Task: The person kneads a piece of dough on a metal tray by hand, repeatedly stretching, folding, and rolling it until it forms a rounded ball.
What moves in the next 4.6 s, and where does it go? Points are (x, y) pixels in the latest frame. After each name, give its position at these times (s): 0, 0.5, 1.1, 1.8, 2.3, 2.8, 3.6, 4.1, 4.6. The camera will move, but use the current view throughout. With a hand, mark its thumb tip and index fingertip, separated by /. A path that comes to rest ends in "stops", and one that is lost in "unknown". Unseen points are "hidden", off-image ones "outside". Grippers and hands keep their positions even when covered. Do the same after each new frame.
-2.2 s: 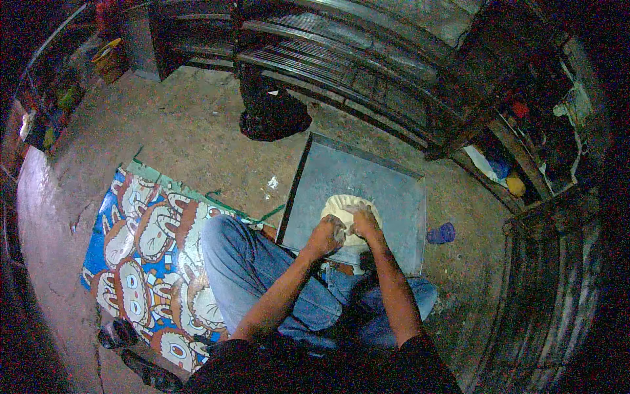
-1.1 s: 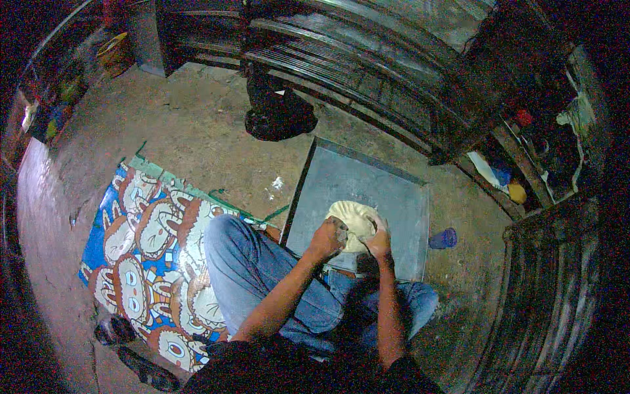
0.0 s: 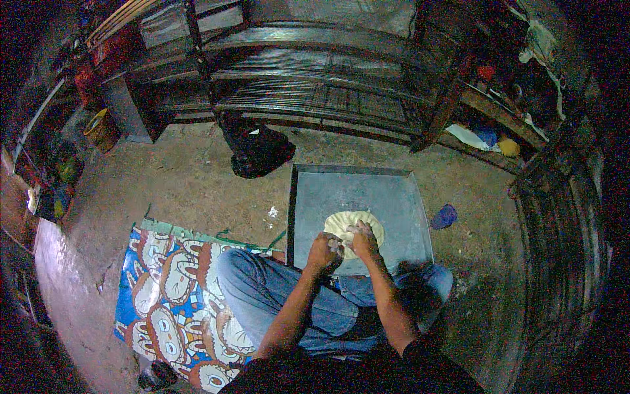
pale yellow dough: (353, 232) (354, 234) (354, 234) (355, 233) (366, 231) (357, 235) (354, 238) stops
left hand: (339, 248)/(335, 240) (340, 249)/(337, 239) (338, 247)/(335, 236) (345, 248)/(339, 237) (351, 247)/(343, 232) (343, 242)/(334, 221) (349, 231)/(346, 219) (347, 221)/(343, 218) (347, 244)/(349, 227)
right hand: (348, 243)/(348, 230) (350, 250)/(352, 236) (358, 260)/(357, 248) (365, 242)/(368, 231) (368, 230)/(376, 224) (355, 235)/(366, 212) (358, 227)/(364, 214) (353, 227)/(354, 216) (357, 242)/(358, 232)

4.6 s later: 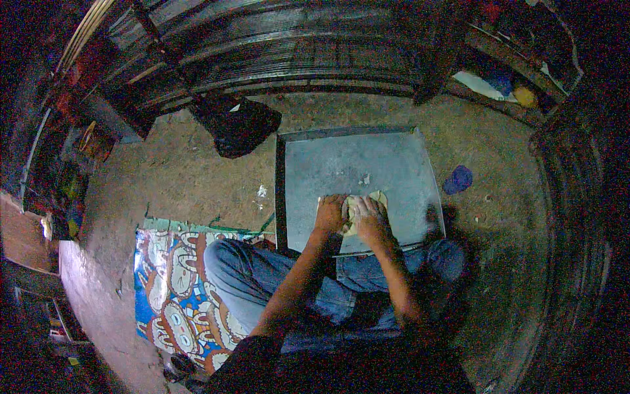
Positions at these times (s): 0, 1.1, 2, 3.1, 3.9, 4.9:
pale yellow dough: (352, 214) (351, 215) (352, 213) (348, 210) (346, 231) (351, 209)
left hand: (347, 216)/(347, 197) (348, 230)/(344, 213) (348, 230)/(343, 213) (358, 221)/(354, 206) (337, 227)/(333, 215) (342, 223)/(340, 193)
right hand: (355, 216)/(355, 203) (372, 216)/(371, 201) (374, 215)/(377, 208) (354, 202)/(352, 192) (354, 243)/(359, 222) (362, 217)/(361, 196)

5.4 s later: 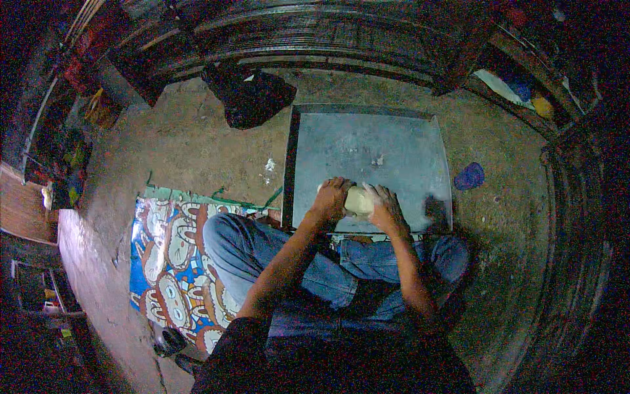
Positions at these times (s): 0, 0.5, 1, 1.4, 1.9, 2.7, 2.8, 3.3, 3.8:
pale yellow dough: (357, 200) (371, 200) (368, 195) (368, 197) (359, 193) (338, 189) (342, 190) (353, 193) (341, 190)
left hand: (349, 211)/(352, 186) (360, 206)/(361, 192) (372, 193)/(359, 185) (377, 205)/(357, 179) (367, 208)/(360, 190) (350, 197)/(341, 176) (357, 201)/(346, 168) (361, 197)/(350, 170) (328, 186)/(342, 166)
right hand: (366, 214)/(367, 183) (376, 209)/(374, 192) (373, 203)/(378, 185) (389, 196)/(380, 180) (377, 188)/(384, 168) (356, 199)/(348, 187) (335, 212)/(337, 200) (351, 209)/(359, 185) (363, 216)/(366, 173)

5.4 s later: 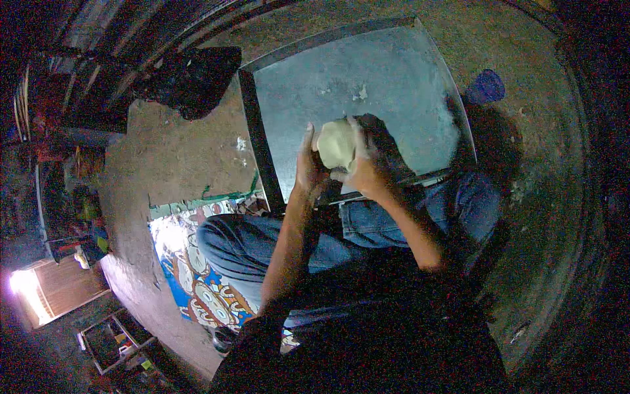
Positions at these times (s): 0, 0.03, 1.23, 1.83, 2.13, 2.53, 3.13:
pale yellow dough: (338, 145) (340, 144) (352, 147) (340, 157) (354, 146) (368, 149) (365, 134)
left hand: (308, 124)/(336, 125) (309, 125)/(336, 126) (334, 125)/(342, 122) (327, 122)/(345, 131) (331, 118)/(345, 120) (358, 133)/(361, 123) (338, 119)/(345, 110)
right hand: (333, 174)/(347, 118) (333, 171)/(349, 120) (342, 177)/(351, 141) (334, 187)/(329, 161) (357, 171)/(359, 151) (368, 170)/(376, 131) (369, 114)/(370, 101)

